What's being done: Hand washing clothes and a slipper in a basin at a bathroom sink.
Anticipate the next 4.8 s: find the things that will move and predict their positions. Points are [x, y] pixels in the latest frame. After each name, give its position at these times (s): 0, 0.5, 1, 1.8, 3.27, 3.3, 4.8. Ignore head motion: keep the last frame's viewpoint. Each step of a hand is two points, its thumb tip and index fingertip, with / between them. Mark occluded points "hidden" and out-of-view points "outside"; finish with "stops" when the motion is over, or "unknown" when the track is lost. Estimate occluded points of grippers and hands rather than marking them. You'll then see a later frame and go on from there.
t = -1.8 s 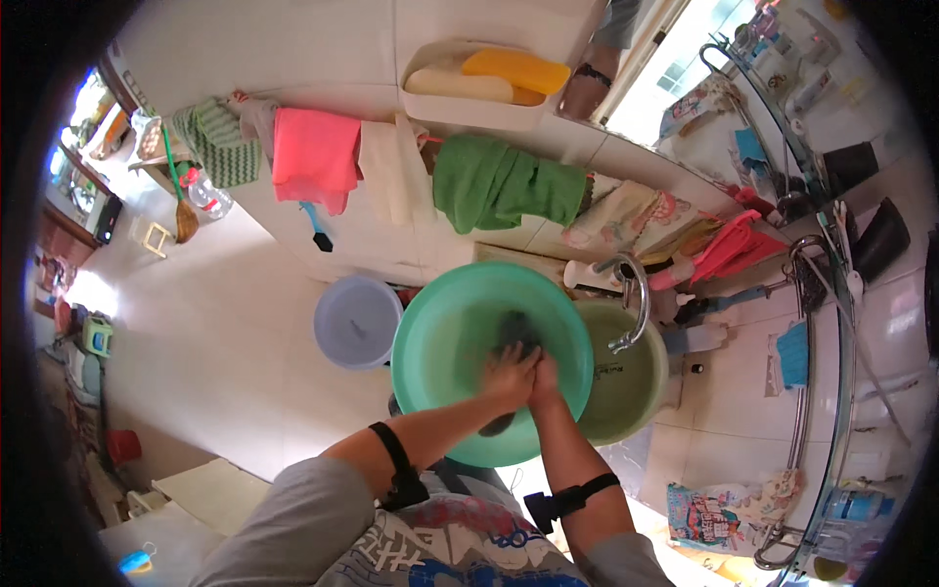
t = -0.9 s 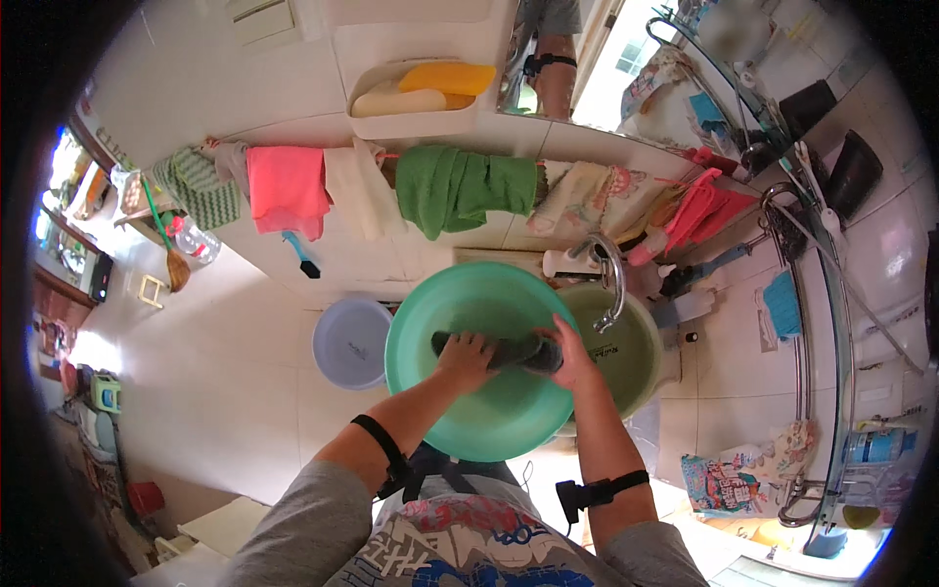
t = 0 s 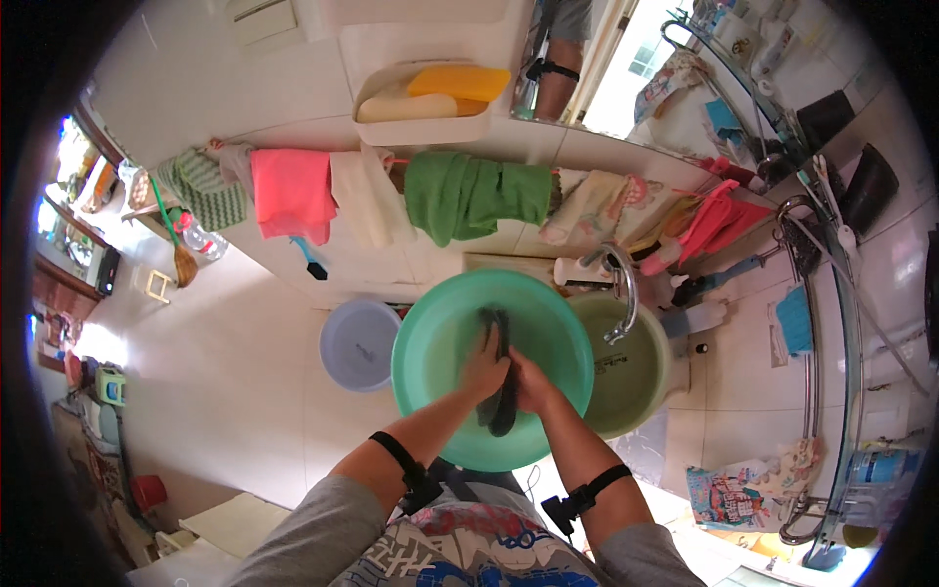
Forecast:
dark grey insole: [494, 368] [501, 384] [502, 387] [510, 365] [506, 373] [507, 373] [496, 375]
dark grey insole: [505, 377] [507, 388] [508, 391] [555, 355] [512, 375] [513, 376] [500, 378]
left hand: [502, 359]/[493, 326] [511, 360]/[505, 331] [518, 358]/[515, 333] [483, 360]/[493, 342] [519, 348]/[504, 328] [520, 351]/[508, 330] [515, 366]/[500, 324]
right hand: [513, 344]/[484, 353] [518, 348]/[496, 347] [526, 346]/[503, 348] [562, 343]/[565, 337] [529, 339]/[503, 336] [529, 342]/[504, 339] [522, 369]/[513, 362]

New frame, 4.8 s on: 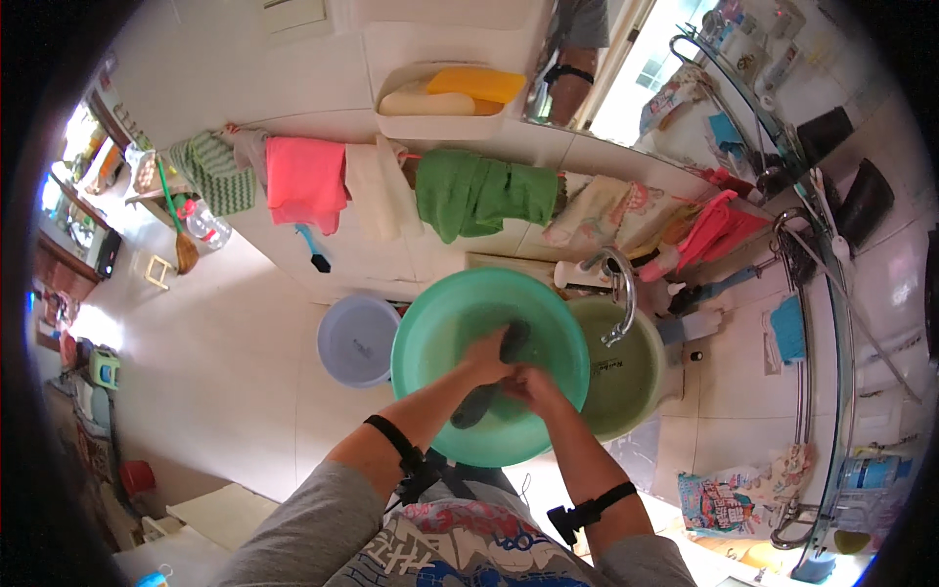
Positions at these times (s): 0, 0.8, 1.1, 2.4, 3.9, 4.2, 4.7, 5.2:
dark grey insole: [491, 374] [485, 370] [514, 380] [492, 387] [474, 356] [465, 363] [506, 376] [558, 383]
dark grey insole: [496, 377] [497, 371] [520, 383] [508, 388] [499, 382] [510, 376] [520, 383] [563, 389]
left hand: [511, 366]/[498, 324] [506, 354]/[491, 323] [528, 364]/[521, 339] [504, 375]/[510, 345] [478, 362]/[482, 332] [482, 363]/[468, 329] [500, 360]/[497, 349] [500, 371]/[502, 373]
right hand: [518, 369]/[509, 362] [517, 337]/[490, 340] [535, 343]/[499, 340] [522, 344]/[496, 344] [515, 363]/[528, 355] [502, 364]/[528, 356] [511, 363]/[512, 358] [554, 416]/[566, 395]

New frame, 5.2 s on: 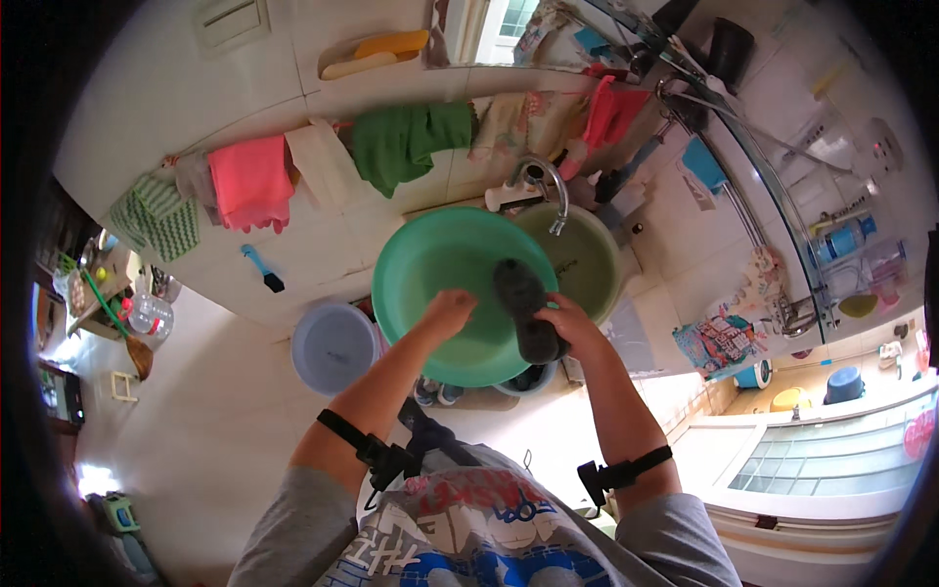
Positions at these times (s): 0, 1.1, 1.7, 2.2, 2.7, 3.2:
dark grey insole: [525, 311] [515, 362] stops
dark grey insole: [533, 314] [518, 365] stops
left hand: [473, 301]/[474, 304] [457, 364]/[456, 360] [404, 320]/[405, 305] [473, 437]/[482, 433] [421, 410]/[419, 407] [407, 413]/[405, 406]
right hand: [537, 314]/[539, 298] [601, 363]/[598, 362] [544, 347]/[539, 347] [534, 396]/[525, 397] [546, 445]/[538, 445] [536, 472]/[530, 473]

